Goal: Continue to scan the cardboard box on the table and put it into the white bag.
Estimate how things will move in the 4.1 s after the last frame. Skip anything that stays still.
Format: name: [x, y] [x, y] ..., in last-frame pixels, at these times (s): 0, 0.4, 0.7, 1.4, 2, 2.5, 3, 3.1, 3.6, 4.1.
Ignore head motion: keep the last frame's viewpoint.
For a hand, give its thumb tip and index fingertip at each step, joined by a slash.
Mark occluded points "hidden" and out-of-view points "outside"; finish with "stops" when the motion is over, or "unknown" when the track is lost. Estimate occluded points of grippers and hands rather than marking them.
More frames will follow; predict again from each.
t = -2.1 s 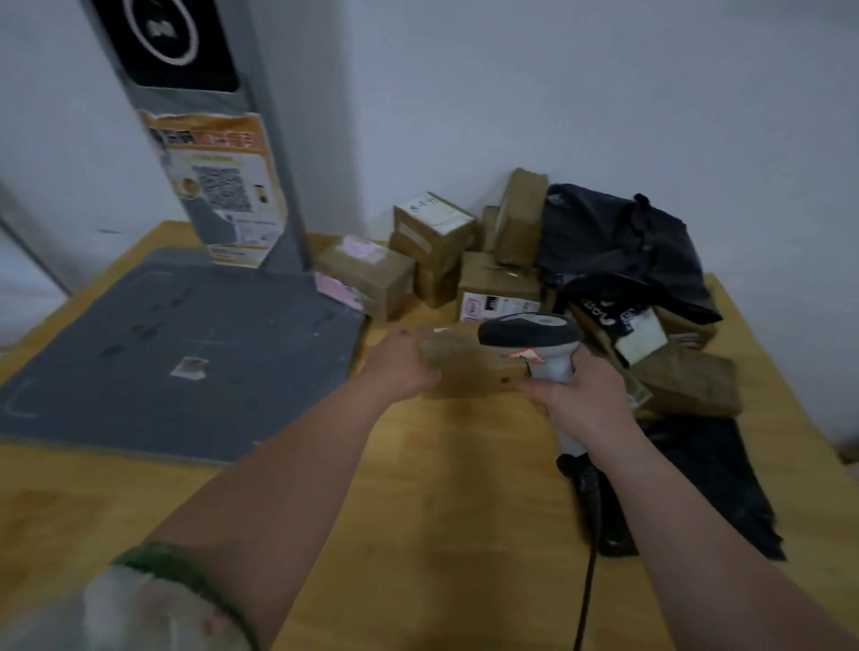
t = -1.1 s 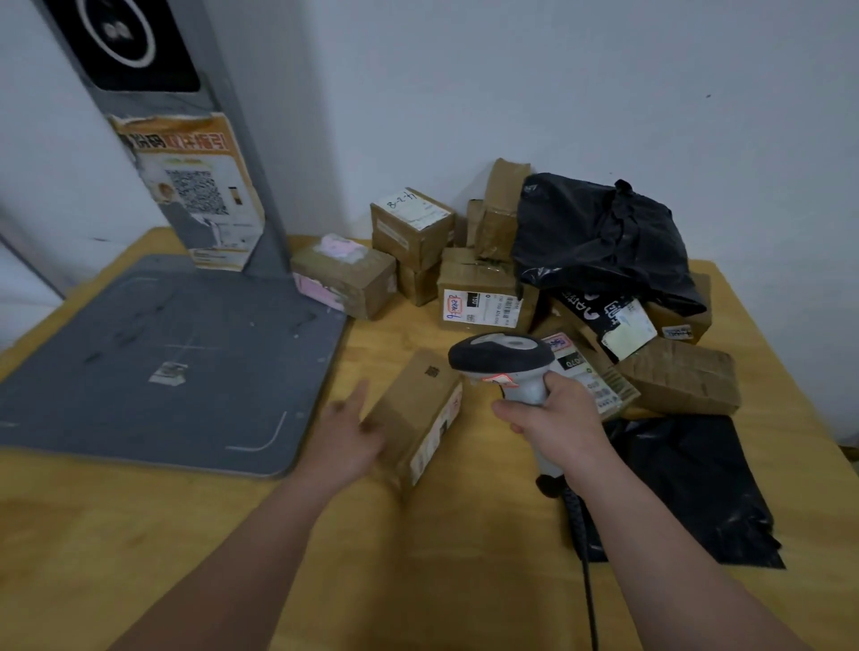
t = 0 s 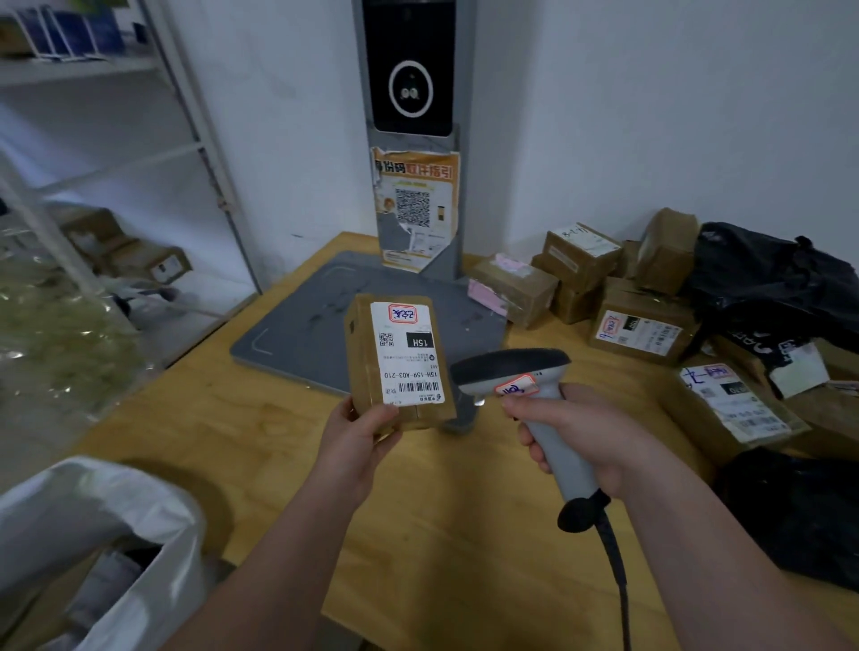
handheld barcode scanner: [534, 396] [461, 400] [386, 404] [261, 439] [508, 372] [607, 381] [594, 433] [596, 431] [597, 421] [597, 421]
small cardboard box with 15H label: [399, 360] [324, 368] [243, 385] [32, 624] hidden hidden hidden hidden hidden hidden
left hand: [394, 411]/[386, 394] [322, 421]/[306, 402] [240, 439]/[218, 422] [74, 576]/[43, 606] [384, 373]/[382, 363] [583, 371]/[585, 368] [553, 331]/[549, 328] [553, 318]/[553, 313] [534, 276]/[496, 256] [533, 266]/[493, 257]
right hand: [494, 401]/[504, 413] [405, 413]/[420, 429] [320, 425]/[336, 438] [185, 467]/[205, 476] [468, 377]/[474, 386] [595, 371]/[595, 370] [588, 414]/[598, 425] [593, 401]/[617, 415] [612, 224]/[621, 234] [578, 242]/[580, 255]

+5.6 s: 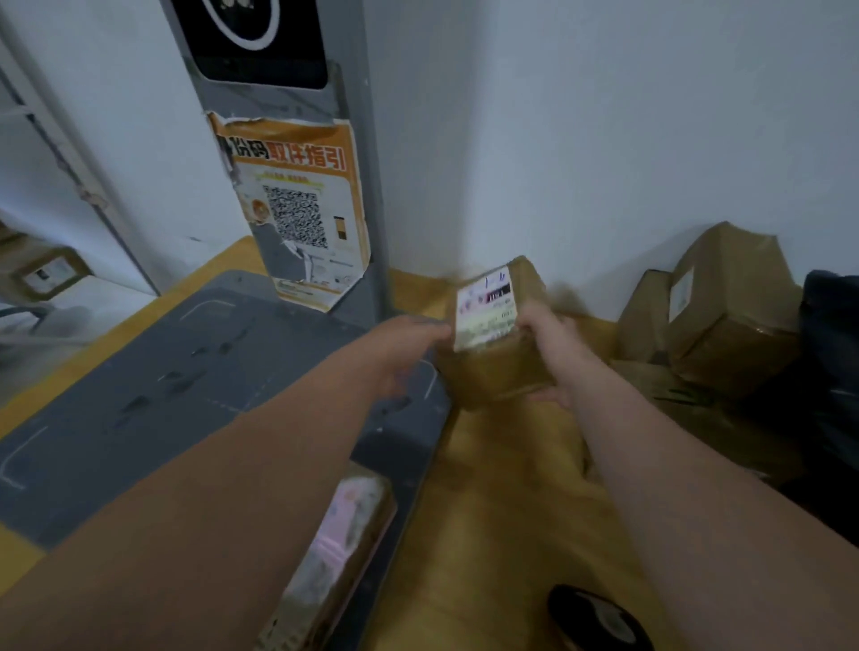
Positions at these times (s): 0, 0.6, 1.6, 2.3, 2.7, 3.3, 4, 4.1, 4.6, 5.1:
cardboard box marked 4-1-3: [494, 336] [449, 411] outside outside stops
oblong taped cardboard box: [732, 309] [749, 295] [492, 613] outside stops
black plastic mailer parcel: [829, 376] [829, 376] [829, 376] [829, 376] [814, 390] [714, 285] [332, 437] [346, 466] [337, 429] [337, 429]
cardboard box with 010 label and yellow sticker: hidden hidden [774, 398] [774, 398] [774, 398] [774, 398] [774, 398] [774, 398] [774, 398] [801, 409]
left hand: [458, 327]/[436, 328] [454, 377]/[459, 394] outside/[279, 611] [814, 560]/[752, 436] outside/[833, 455] [751, 354]/[761, 340] outside/[327, 635] outside outside/[537, 650] [850, 444]/[824, 412]
right hand: [509, 317]/[519, 326] [695, 322]/[745, 289] outside/[508, 575] outside outside outside outside outside outside outside

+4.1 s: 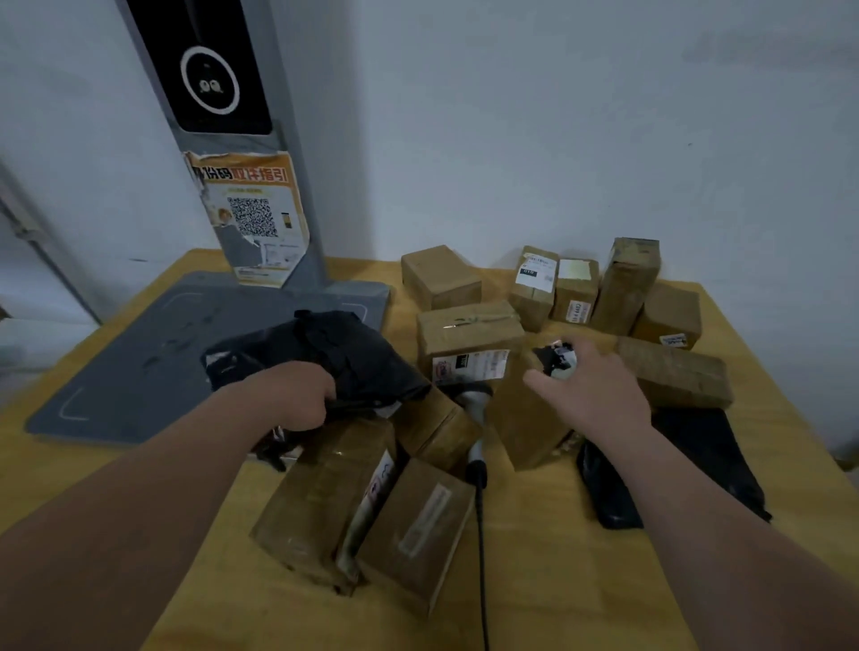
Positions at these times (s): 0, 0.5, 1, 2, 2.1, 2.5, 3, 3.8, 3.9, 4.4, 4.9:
handheld barcode scanner: [472, 416] [472, 416] [472, 416] [472, 416] [472, 416] [472, 416] [472, 416] [474, 420] [473, 418] [474, 414] [494, 369]
cardboard box with black printed side: [537, 403] [550, 476] stops
cardboard box with 010 label and yellow sticker: [533, 286] [533, 286] [548, 275] [540, 255] [543, 255] [614, 269] [583, 358] [419, 379] [404, 393] [408, 415] [394, 402]
cardboard box with pale yellow label: [576, 290] [576, 290] [576, 290] [583, 261] [590, 262] [663, 309] [608, 396] stops
tall cardboard box with blue marks: [627, 285] [627, 285] [627, 285] [645, 250] [660, 252] [760, 334] [672, 463] stops
plain cardboard box with small sticker: [668, 317] [668, 317] [670, 307] [688, 283] [701, 289] [799, 398] [719, 561] stops
left hand: [311, 407]/[323, 416] [415, 329]/[416, 338] [556, 279]/[551, 272] [570, 281]/[522, 263] [565, 280]/[521, 257] [613, 319]/[575, 270] [566, 408]/[547, 332] [395, 399]/[358, 374] [384, 416]/[348, 381] [400, 446]/[346, 394] [366, 459]/[311, 398]
right hand: [521, 370]/[558, 334] [562, 392]/[586, 371] [653, 312]/[684, 308] [654, 295]/[708, 279] [664, 300]/[724, 285] [731, 394]/[823, 413] [653, 526]/[719, 564] [477, 470]/[479, 474] [470, 468]/[475, 469] [463, 435]/[469, 436] [461, 412]/[479, 393]

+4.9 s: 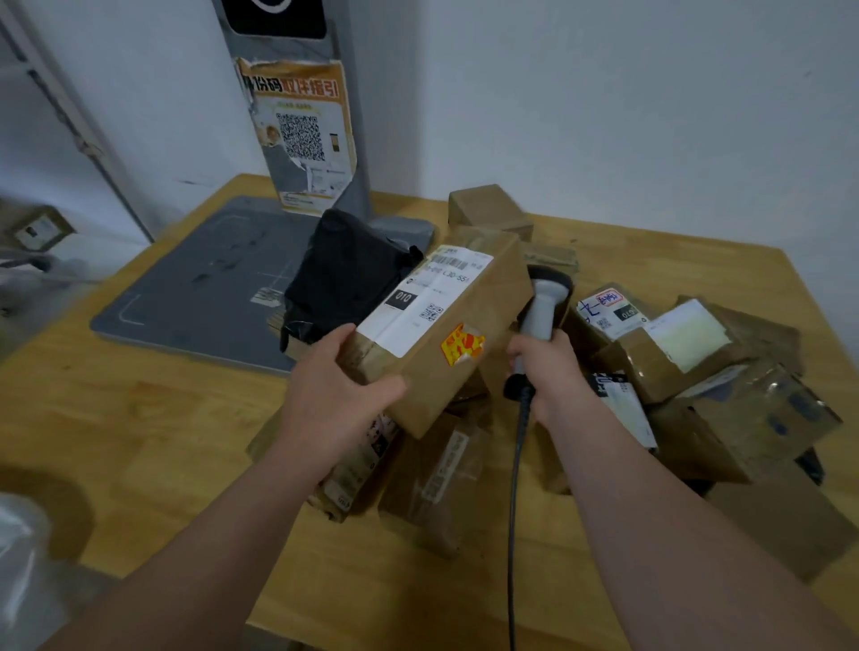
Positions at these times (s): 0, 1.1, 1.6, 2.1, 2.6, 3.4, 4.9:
handheld barcode scanner: [541, 311] [456, 295] [348, 343] [286, 350] [165, 417] [331, 347] [285, 421]
cardboard box marked 4-1-3: [342, 470] [342, 470] [342, 470] [342, 470] [342, 470] [342, 470] outside
cardboard box with 010 label and yellow sticker: [440, 322] [206, 411] [56, 468] outside outside outside outside
left hand: [406, 377]/[354, 314] [182, 473]/[127, 347] [35, 521]/outside outside outside [120, 477]/[118, 424] outside/[16, 541]
right hand: [504, 348]/[524, 333] [394, 423]/[392, 376] [259, 461]/[234, 432] [161, 479]/[139, 431] [2, 569]/outside [218, 451]/[236, 424] [89, 546]/[116, 543]

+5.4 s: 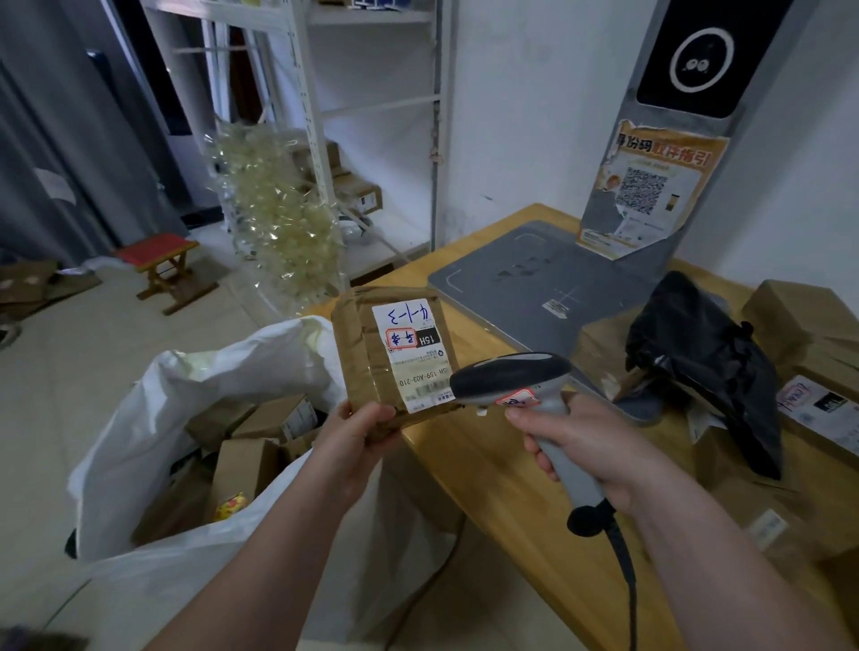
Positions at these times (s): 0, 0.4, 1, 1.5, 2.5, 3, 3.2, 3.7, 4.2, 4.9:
handheld barcode scanner: [534, 397] [455, 400] [456, 409] [667, 453] outside outside [816, 550] [738, 520] [717, 505] [423, 413]
small cardboard box marked 8-2-4: [758, 523] [758, 523] [758, 523] [758, 523] [748, 532] [747, 543] [686, 539] [660, 520] [635, 506] [220, 401]
cardboard box marked 4-1-3: [396, 356] [198, 379] [237, 496] [248, 491] stops
left hand: [391, 414]/[389, 399] [246, 423]/[173, 419] [281, 450]/[294, 446] [563, 443]/[563, 415] [652, 521]/[630, 483] [631, 561]/[622, 453] [571, 542]/[589, 449] [596, 547]/[558, 442] [586, 535]/[554, 444] [254, 425]/[184, 418]
right hand: [500, 414]/[510, 421] [427, 417]/[435, 423] [431, 426]/[438, 431] [628, 457]/[634, 467] [819, 564]/[817, 567] [823, 565]/[822, 570] [766, 556]/[781, 562] [690, 517]/[700, 539] [668, 504]/[680, 526] [390, 429]/[405, 435]

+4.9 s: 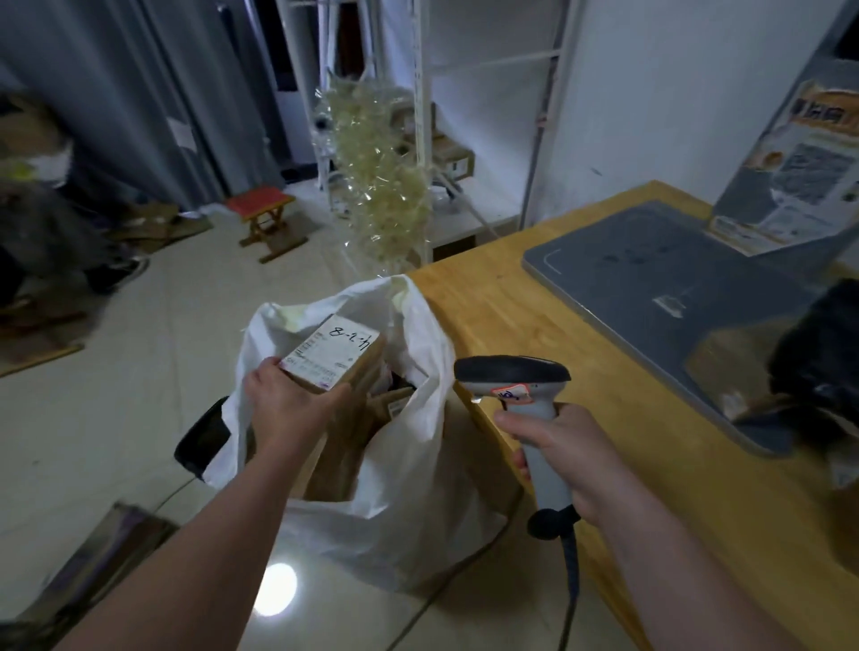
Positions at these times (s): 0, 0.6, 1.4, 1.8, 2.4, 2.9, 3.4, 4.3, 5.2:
handheld barcode scanner: [528, 403] [585, 385] outside outside outside outside [707, 415] [450, 362] [502, 369]
small cardboard box marked 8-2-4: [333, 358] [402, 367] hidden hidden hidden hidden hidden [368, 343] [390, 353]
black plastic mailer parcel: [819, 362] [819, 362] outside outside [702, 518] [646, 450] [544, 397] [330, 326] [286, 341]
left hand: [350, 383]/[289, 366] [396, 372]/[398, 364] [847, 430]/outside outside [711, 504]/[687, 434] [646, 429]/[678, 375] [523, 371]/[546, 324] [301, 331]/[327, 312] [398, 326]/[408, 320]
right hand: [491, 414]/[504, 422] [550, 398]/[561, 405] outside outside outside outside [672, 447]/[689, 445] [423, 370]/[431, 376] [474, 370]/[481, 374]

